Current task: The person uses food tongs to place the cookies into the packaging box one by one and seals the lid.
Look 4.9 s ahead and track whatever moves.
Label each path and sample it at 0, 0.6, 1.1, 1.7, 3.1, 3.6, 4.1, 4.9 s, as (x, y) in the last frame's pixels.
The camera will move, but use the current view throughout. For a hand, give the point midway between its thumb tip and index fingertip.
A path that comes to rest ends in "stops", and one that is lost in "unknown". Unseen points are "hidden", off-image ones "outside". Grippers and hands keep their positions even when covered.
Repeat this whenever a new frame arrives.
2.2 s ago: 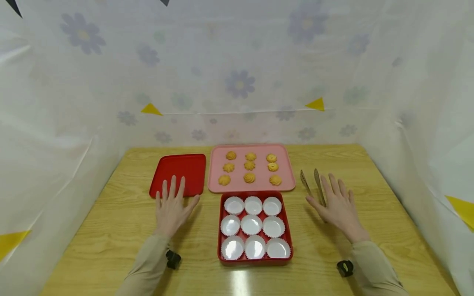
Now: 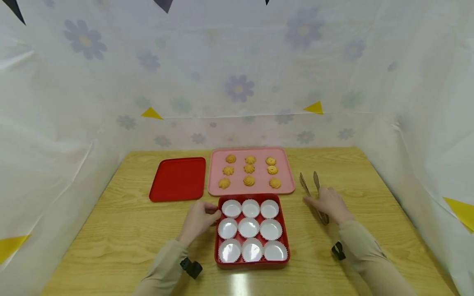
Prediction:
metal food tongs: (314, 197) (315, 196) (316, 189) (299, 187) (289, 186) (289, 186) (290, 186) (280, 183)
golden swirl cookie: (276, 183) (276, 183) (276, 183) (276, 183) (276, 183) (276, 181) (276, 181) (264, 176)
right hand: (313, 201) (317, 201) (321, 198) (307, 198) (295, 194) (295, 193) (295, 193) (284, 190)

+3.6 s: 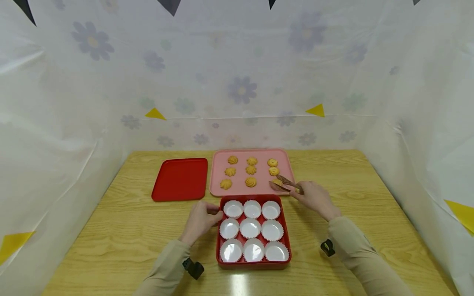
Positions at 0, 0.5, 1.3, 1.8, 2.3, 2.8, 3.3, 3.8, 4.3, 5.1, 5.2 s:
metal food tongs: (290, 187) (291, 187) (282, 184) (264, 200) (256, 206) (251, 206) (250, 207) (251, 207) (257, 205) (282, 185) (283, 185)
golden swirl cookie: (278, 183) (278, 182) (266, 177) (245, 197) (238, 205) (236, 205) (234, 206) (235, 209) stops
right hand: (296, 195) (296, 194) (285, 191) (270, 207) (262, 213) (259, 213) (259, 214) (259, 214) (263, 213) (285, 193) (287, 191)

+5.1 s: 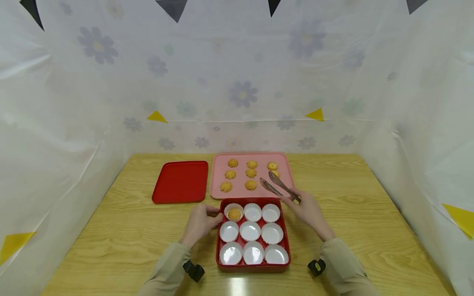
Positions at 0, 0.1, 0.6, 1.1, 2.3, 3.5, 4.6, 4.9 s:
metal food tongs: (281, 188) (283, 188) (287, 186) (287, 182) (284, 179) (285, 179) (283, 190) (280, 196)
yellow swirl cookie: (276, 173) (276, 173) (276, 173) (276, 173) (275, 174) (275, 172) (267, 180) (262, 189)
right hand: (285, 196) (287, 194) (294, 196) (293, 191) (289, 187) (289, 187) (287, 196) (285, 204)

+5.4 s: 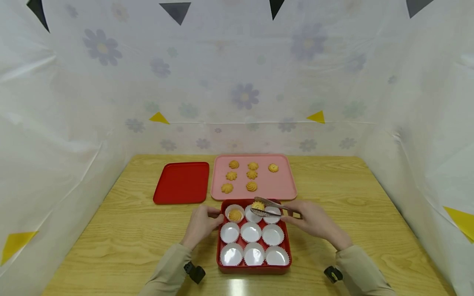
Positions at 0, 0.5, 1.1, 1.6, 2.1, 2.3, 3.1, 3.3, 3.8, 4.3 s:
metal food tongs: (276, 210) (271, 212) (271, 212) (269, 211) (269, 212) (269, 212) (277, 200) (280, 193) (285, 185) (285, 179)
yellow swirl cookie: (258, 206) (256, 209) (256, 211) (254, 211) (254, 216) stops
right hand: (281, 215) (280, 220) (283, 219) (280, 218) (281, 219) (281, 220) (282, 205) (284, 199) (290, 193) (291, 190)

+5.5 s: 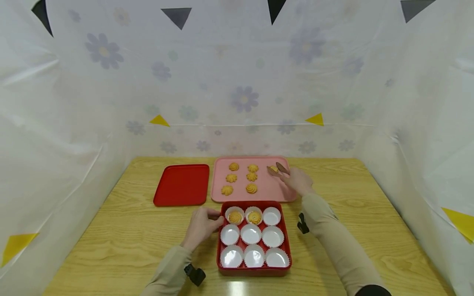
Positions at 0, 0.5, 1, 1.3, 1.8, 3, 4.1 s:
metal food tongs: (282, 173) (282, 172) (281, 172) (282, 172) (282, 172) (291, 182) (292, 202)
yellow swirl cookie: (273, 169) (274, 169) (275, 169) (276, 168) (277, 168) (277, 176) (274, 204)
right hand: (286, 179) (285, 178) (285, 176) (285, 176) (286, 177) (297, 189) (299, 205)

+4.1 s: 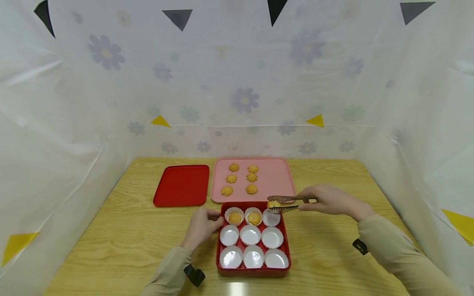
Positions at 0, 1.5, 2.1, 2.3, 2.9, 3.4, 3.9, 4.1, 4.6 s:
metal food tongs: (292, 203) (281, 211) (280, 211) (280, 211) (281, 210) (282, 208) (280, 200) (279, 194) (278, 191)
yellow swirl cookie: (274, 205) (270, 215) (270, 214) (269, 214) (270, 216) stops
right hand: (299, 205) (290, 213) (289, 214) (289, 213) (291, 213) (291, 213) (287, 204) (285, 199) (283, 198)

